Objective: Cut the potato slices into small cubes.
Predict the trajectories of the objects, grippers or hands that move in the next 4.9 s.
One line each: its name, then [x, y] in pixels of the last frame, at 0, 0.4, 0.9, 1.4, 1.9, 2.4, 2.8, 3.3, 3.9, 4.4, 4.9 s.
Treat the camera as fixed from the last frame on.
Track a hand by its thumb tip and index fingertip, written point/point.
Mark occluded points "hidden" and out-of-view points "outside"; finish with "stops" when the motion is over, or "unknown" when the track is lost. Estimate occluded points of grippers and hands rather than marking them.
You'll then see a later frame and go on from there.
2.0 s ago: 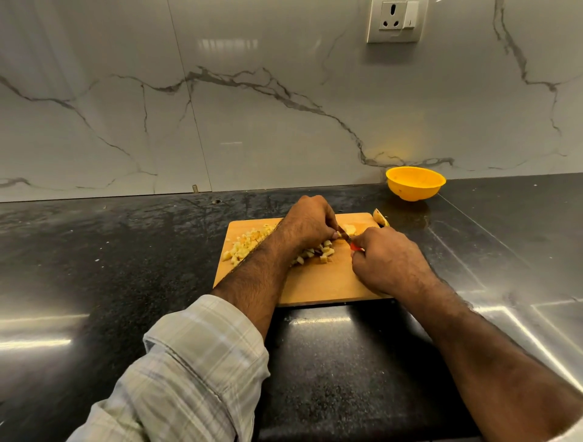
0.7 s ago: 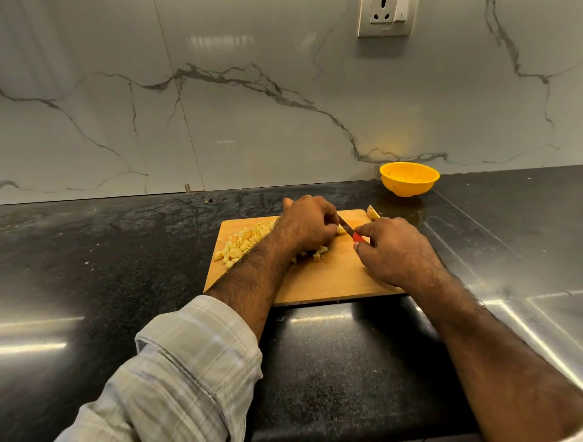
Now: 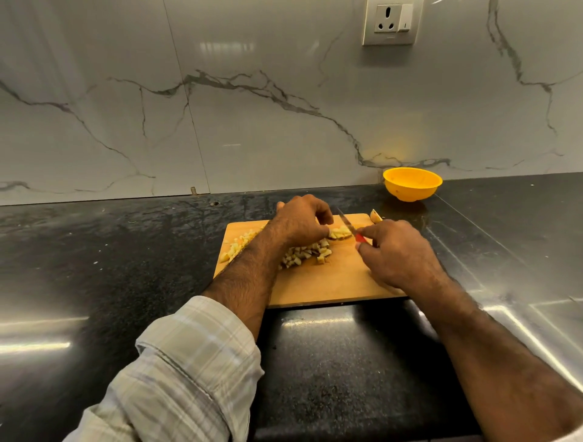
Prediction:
small knife with red handle: [356, 234] [354, 245] [347, 236] [404, 213] [405, 216] [417, 215] [404, 213] [387, 219] [378, 225] [376, 227] [370, 230]
potato wedge with skin: [375, 216] [375, 216] [375, 216] [375, 216] [375, 216] [392, 228] [375, 221] [352, 224] [345, 236] [346, 229] [350, 242]
left hand: [331, 229]/[330, 224] [317, 221]/[323, 221] [306, 185]/[299, 206] [347, 210]/[344, 209] [373, 221]/[374, 216] [389, 232]/[394, 218] [368, 217]/[372, 213] [355, 234]/[354, 210] [344, 235]/[348, 230] [338, 226]/[347, 219] [353, 244]/[347, 239]
right hand: [358, 240]/[357, 230] [356, 249]/[357, 234] [348, 239]/[346, 225] [407, 213]/[403, 219] [408, 219]/[407, 227] [415, 217]/[420, 222] [409, 214]/[409, 218] [393, 217]/[393, 217] [385, 222]/[386, 220] [380, 227]/[384, 221] [375, 231]/[375, 224]

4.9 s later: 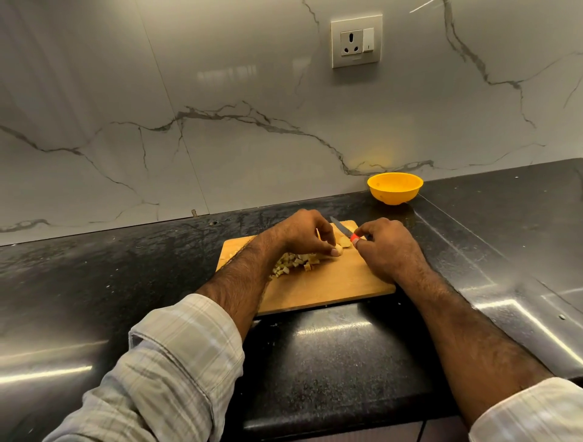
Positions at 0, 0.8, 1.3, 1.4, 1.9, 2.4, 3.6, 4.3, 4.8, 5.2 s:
small knife with red handle: [351, 235] [343, 246] [338, 253] [338, 249] [334, 252] [331, 253] [338, 249] [332, 250] [327, 246] [323, 249]
potato wedge with skin: [335, 248] [331, 243] [330, 245] [328, 243] [325, 244] [324, 244] [325, 241] [321, 243] stops
left hand: [337, 250]/[332, 245] [331, 242]/[324, 241] [329, 244]/[327, 243] [328, 244]/[325, 243] [323, 246]/[321, 243] [322, 245]/[322, 245] [324, 241]/[325, 237] [320, 240]/[319, 240] [311, 237]/[314, 240] [311, 238]/[316, 243]
right hand: [355, 236]/[356, 229] [344, 256]/[346, 240] [339, 261]/[340, 247] [340, 257]/[341, 246] [336, 260]/[337, 249] [332, 262]/[334, 250] [339, 255]/[341, 243] [333, 255]/[334, 248] [330, 249]/[330, 242] [324, 254]/[326, 245]

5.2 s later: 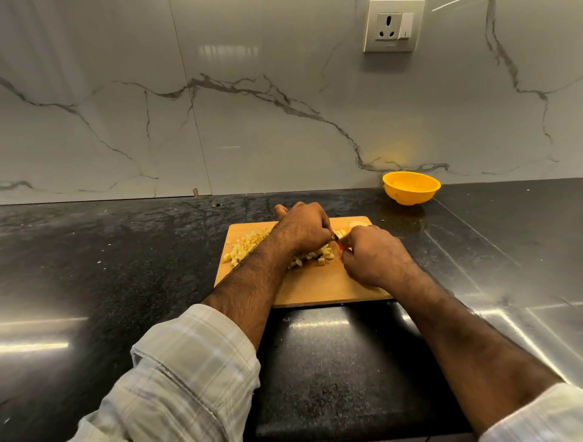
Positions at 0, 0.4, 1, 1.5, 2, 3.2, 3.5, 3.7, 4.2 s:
small knife with red handle: [340, 243] [349, 246] [386, 227] [372, 230] [363, 245] [357, 247] [355, 240] [355, 247] [352, 247]
left hand: [326, 231]/[329, 236] [316, 212]/[317, 217] [365, 238]/[365, 228] [354, 228]/[350, 223] [349, 239]/[345, 235] [345, 237]/[341, 237] stops
right hand: [341, 249]/[342, 240] [349, 249]/[351, 238] [389, 230]/[387, 232] [374, 233]/[376, 225] [363, 248]/[365, 238] [357, 257]/[360, 245] [358, 246]/[357, 240] [356, 255]/[357, 246] [354, 256]/[352, 243]

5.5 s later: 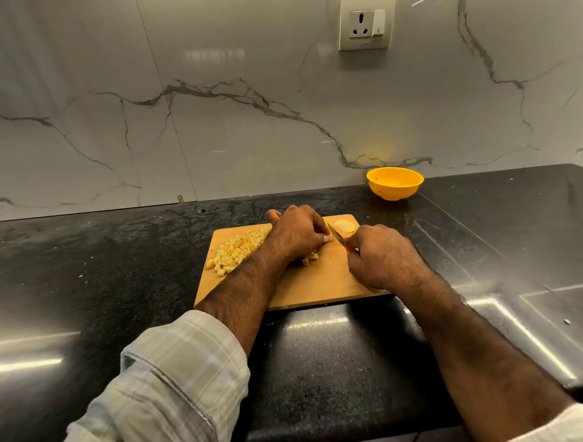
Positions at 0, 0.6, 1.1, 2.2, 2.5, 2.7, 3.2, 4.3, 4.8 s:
small knife with red handle: [344, 243] [338, 246] [343, 236] [365, 233] [355, 235] [352, 238] [340, 231] [340, 242] [339, 241]
left hand: [329, 236]/[326, 233] [327, 236]/[321, 236] [323, 228]/[318, 231] [352, 228]/[353, 220] [336, 234]/[341, 229] [338, 232]/[336, 227] [336, 232]/[335, 230] [325, 233]/[328, 231] [324, 237]/[330, 233]
right hand: [347, 256]/[347, 241] [341, 256]/[339, 243] [344, 244]/[342, 234] [366, 243]/[368, 234] [356, 245]/[358, 232] [353, 247]/[353, 235] [345, 249]/[346, 239] [339, 249]/[340, 241] [342, 258]/[341, 244]

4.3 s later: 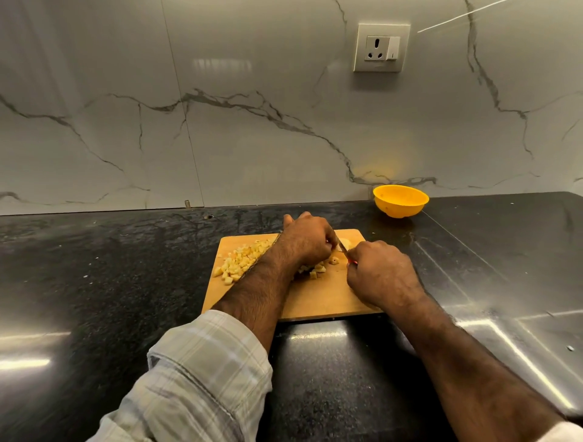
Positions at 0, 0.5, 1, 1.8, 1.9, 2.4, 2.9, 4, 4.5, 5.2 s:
small knife with red handle: [348, 256] [347, 256] [370, 254] [364, 257] [365, 253] [358, 254] [355, 254] [347, 254] [343, 253] [339, 253]
left hand: [332, 246]/[336, 244] [332, 251]/[337, 247] [358, 246]/[336, 240] [337, 245]/[335, 240] [338, 245]/[336, 241] [335, 245]/[337, 241] [329, 245]/[336, 241] [324, 242]/[326, 242] stops
right hand: [348, 264]/[347, 256] [350, 273]/[349, 259] [369, 260]/[370, 250] [366, 264]/[367, 250] [366, 262]/[367, 247] [359, 265]/[361, 249] [357, 267]/[357, 251] [350, 267]/[348, 256] [348, 260]/[344, 248] [343, 265]/[339, 253]

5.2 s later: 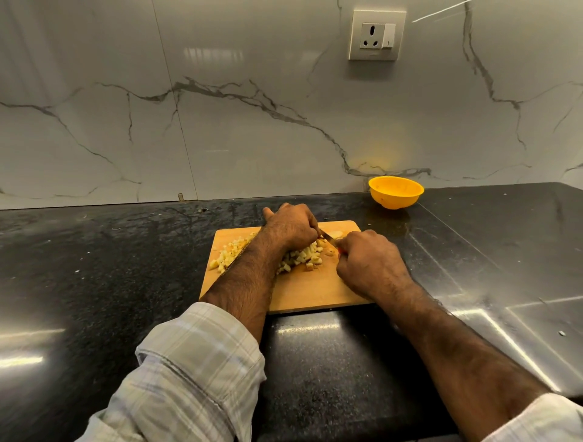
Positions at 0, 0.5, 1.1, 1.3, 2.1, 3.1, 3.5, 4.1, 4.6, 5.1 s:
small knife with red handle: [335, 244] [362, 240] [332, 248] [337, 241] [340, 249] [338, 240] [334, 244] [356, 243] [350, 251] [344, 249]
left hand: [315, 234]/[318, 236] [304, 207]/[309, 209] [281, 220]/[273, 222] [273, 217]/[270, 216] [281, 222]/[291, 216] [276, 232]/[282, 227] [269, 237]/[278, 238] [325, 236]/[327, 236] [322, 236]/[321, 240] [323, 236]/[321, 240]
right hand: [340, 255]/[335, 244] [363, 243]/[365, 232] [337, 252]/[331, 239] [341, 244]/[339, 234] [344, 250]/[343, 239] [341, 237]/[343, 230] [337, 242]/[338, 236] [359, 245]/[361, 234] [351, 262]/[349, 244] [345, 260]/[343, 244]

